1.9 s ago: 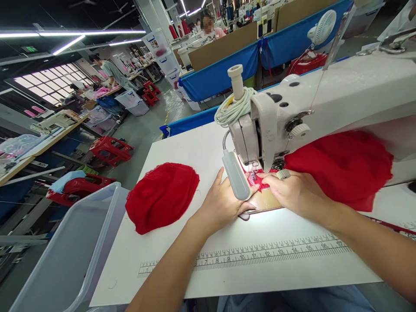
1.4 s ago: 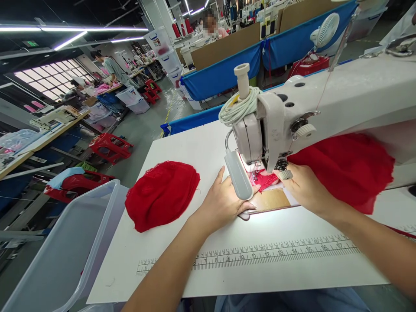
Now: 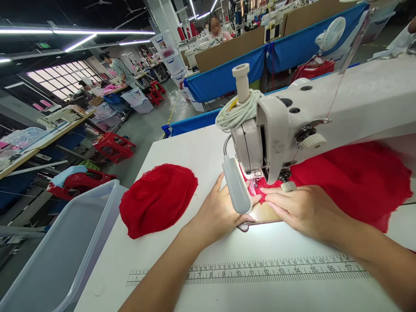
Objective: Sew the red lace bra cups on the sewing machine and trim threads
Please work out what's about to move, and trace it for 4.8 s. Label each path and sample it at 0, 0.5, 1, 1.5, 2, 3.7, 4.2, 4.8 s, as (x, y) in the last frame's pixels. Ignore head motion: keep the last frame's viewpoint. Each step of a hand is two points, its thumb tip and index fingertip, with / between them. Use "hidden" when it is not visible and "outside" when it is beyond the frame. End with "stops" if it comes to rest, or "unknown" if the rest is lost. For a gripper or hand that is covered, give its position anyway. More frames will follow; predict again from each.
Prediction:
left hand: (257, 218)/(261, 198) (252, 216)/(258, 198) (254, 216)/(257, 199) (254, 215)/(259, 196) (253, 208)/(254, 195) (254, 202)/(259, 199) (251, 204)/(262, 198) (243, 205)/(258, 199)
right hand: (275, 199)/(275, 209) (277, 199)/(271, 206) (278, 198)/(274, 207) (279, 196)/(278, 207) (276, 194)/(271, 199) unknown

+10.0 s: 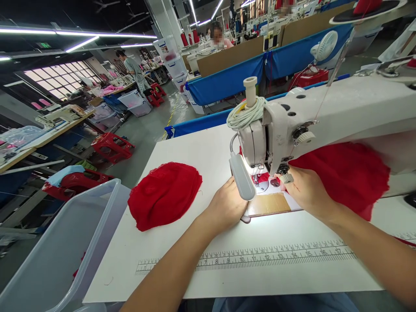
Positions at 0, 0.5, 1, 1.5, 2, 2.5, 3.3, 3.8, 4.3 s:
red lace bra cup: (261, 177) (251, 195) (239, 216) (241, 218) (250, 218) (251, 214) (250, 215) (250, 215) (252, 212)
right hand: (280, 174)/(286, 186) (270, 184)/(279, 194) (274, 212)/(286, 218) (252, 225)/(247, 214) (262, 223)/(254, 214) (264, 219)/(257, 204) (270, 213)/(267, 213) (264, 213)/(262, 209) (266, 215)/(268, 213)

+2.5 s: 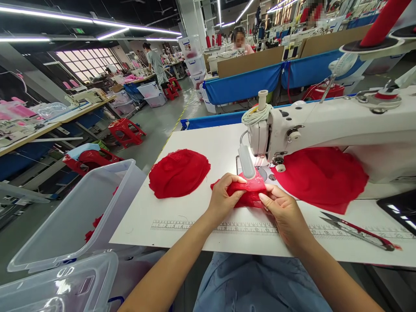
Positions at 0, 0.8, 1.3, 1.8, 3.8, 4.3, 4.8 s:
red-handled thread snips: (359, 231) (359, 231) (359, 231) (359, 231) hidden (266, 199) (266, 198)
left hand: (243, 189)/(245, 185) (241, 181)/(238, 181) (240, 179)/(242, 181) (245, 187)/(244, 181) (248, 188)/(246, 184) stops
right hand: (257, 193)/(254, 186) (262, 188)/(261, 193) (258, 188)/(257, 189) (260, 189)/(261, 192) unknown

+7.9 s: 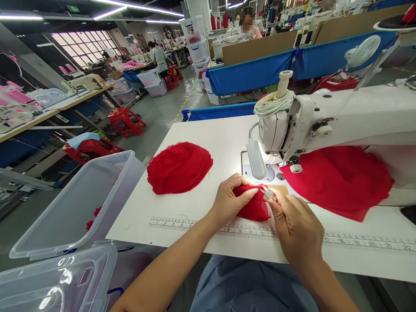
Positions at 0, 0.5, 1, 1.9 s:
red lace bra cup: (254, 204) (254, 203) (255, 204) (271, 243)
red-handled thread snips: (271, 196) (268, 195) (268, 194) (331, 227)
left hand: (258, 190)/(257, 191) (258, 190)/(261, 190) (259, 191)/(262, 190) (263, 225)/(270, 239)
right hand: (272, 201)/(270, 190) (270, 199)/(268, 189) (271, 198)/(268, 188) (280, 234)/(273, 202)

